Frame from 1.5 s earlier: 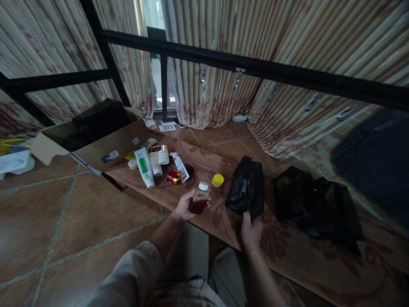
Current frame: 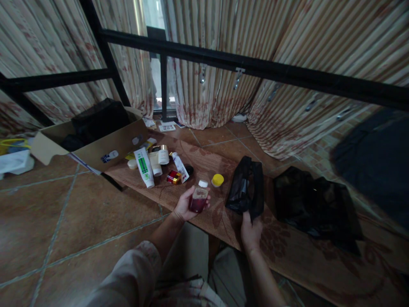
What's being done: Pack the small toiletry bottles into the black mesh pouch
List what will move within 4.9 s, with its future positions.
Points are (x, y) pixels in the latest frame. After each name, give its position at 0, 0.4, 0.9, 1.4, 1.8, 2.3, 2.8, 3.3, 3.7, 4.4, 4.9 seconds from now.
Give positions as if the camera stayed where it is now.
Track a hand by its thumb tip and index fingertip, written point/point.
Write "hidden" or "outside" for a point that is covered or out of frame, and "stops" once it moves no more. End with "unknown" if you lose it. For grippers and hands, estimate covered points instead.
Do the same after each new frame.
small clear bottle of red liquid with white cap: (199, 198) (199, 196) (199, 195) (199, 193) (199, 192) (199, 194) (197, 198) (199, 192) (199, 192) (204, 194) (205, 190)
left hand: (195, 186)/(209, 189) (195, 185)/(209, 189) (195, 184)/(209, 188) (195, 184)/(207, 186) (194, 183)/(207, 185) (194, 184)/(207, 185) (193, 183)/(209, 187) (192, 182)/(206, 185) (195, 184)/(206, 185) (204, 206)/(207, 187) (204, 194)/(208, 189)

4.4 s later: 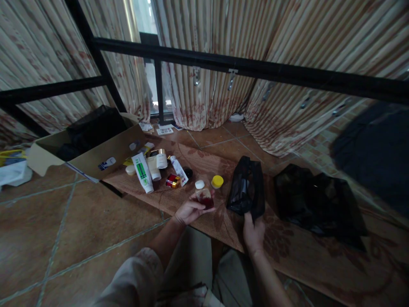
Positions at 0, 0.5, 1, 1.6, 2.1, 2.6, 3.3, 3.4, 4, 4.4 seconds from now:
left hand: (205, 210)/(207, 190) (204, 197)/(207, 192) (206, 206)/(208, 192) (206, 199)/(208, 189) (204, 208)/(210, 190) (199, 202)/(209, 190) (200, 199)/(209, 191) stops

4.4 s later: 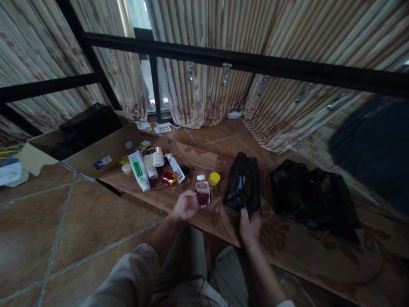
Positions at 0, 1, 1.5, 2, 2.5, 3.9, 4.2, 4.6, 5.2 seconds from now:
small clear bottle of red liquid with white cap: (203, 191) (205, 191) (203, 191) (191, 192) (191, 194) (199, 191) (200, 191) (202, 191) (203, 192)

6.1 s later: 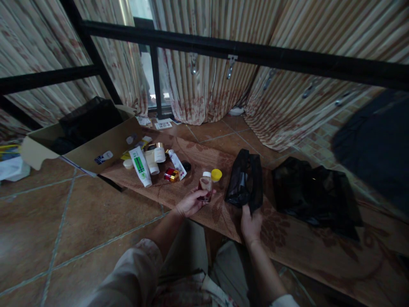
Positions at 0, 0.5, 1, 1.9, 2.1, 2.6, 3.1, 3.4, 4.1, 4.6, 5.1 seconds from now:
small clear bottle of red liquid with white cap: (204, 188) (205, 189) (207, 190) (203, 192) (204, 192) (208, 194) (210, 198) (210, 198) (211, 199) (211, 200) (207, 202)
left hand: (208, 193)/(211, 187) (200, 184)/(212, 185) (201, 187)/(210, 187) (203, 190)/(208, 187) (203, 191)/(208, 185) (203, 191)/(210, 185) (204, 198)/(211, 184) stops

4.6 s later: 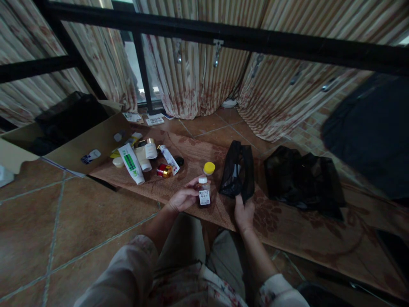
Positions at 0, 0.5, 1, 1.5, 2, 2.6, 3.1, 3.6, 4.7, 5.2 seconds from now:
small clear bottle of red liquid with white cap: (204, 193) (201, 195) (204, 193) (204, 193) (184, 190) (181, 186) (186, 188) (188, 188) (197, 187) (199, 186)
left hand: (199, 195)/(205, 175) (199, 194)/(204, 176) (201, 190)/(206, 180) (201, 189)/(206, 180) (186, 176)/(196, 178) (176, 173)/(192, 171) (184, 178)/(195, 176) (186, 175)/(199, 177) (199, 191)/(197, 173) (202, 192)/(202, 177)

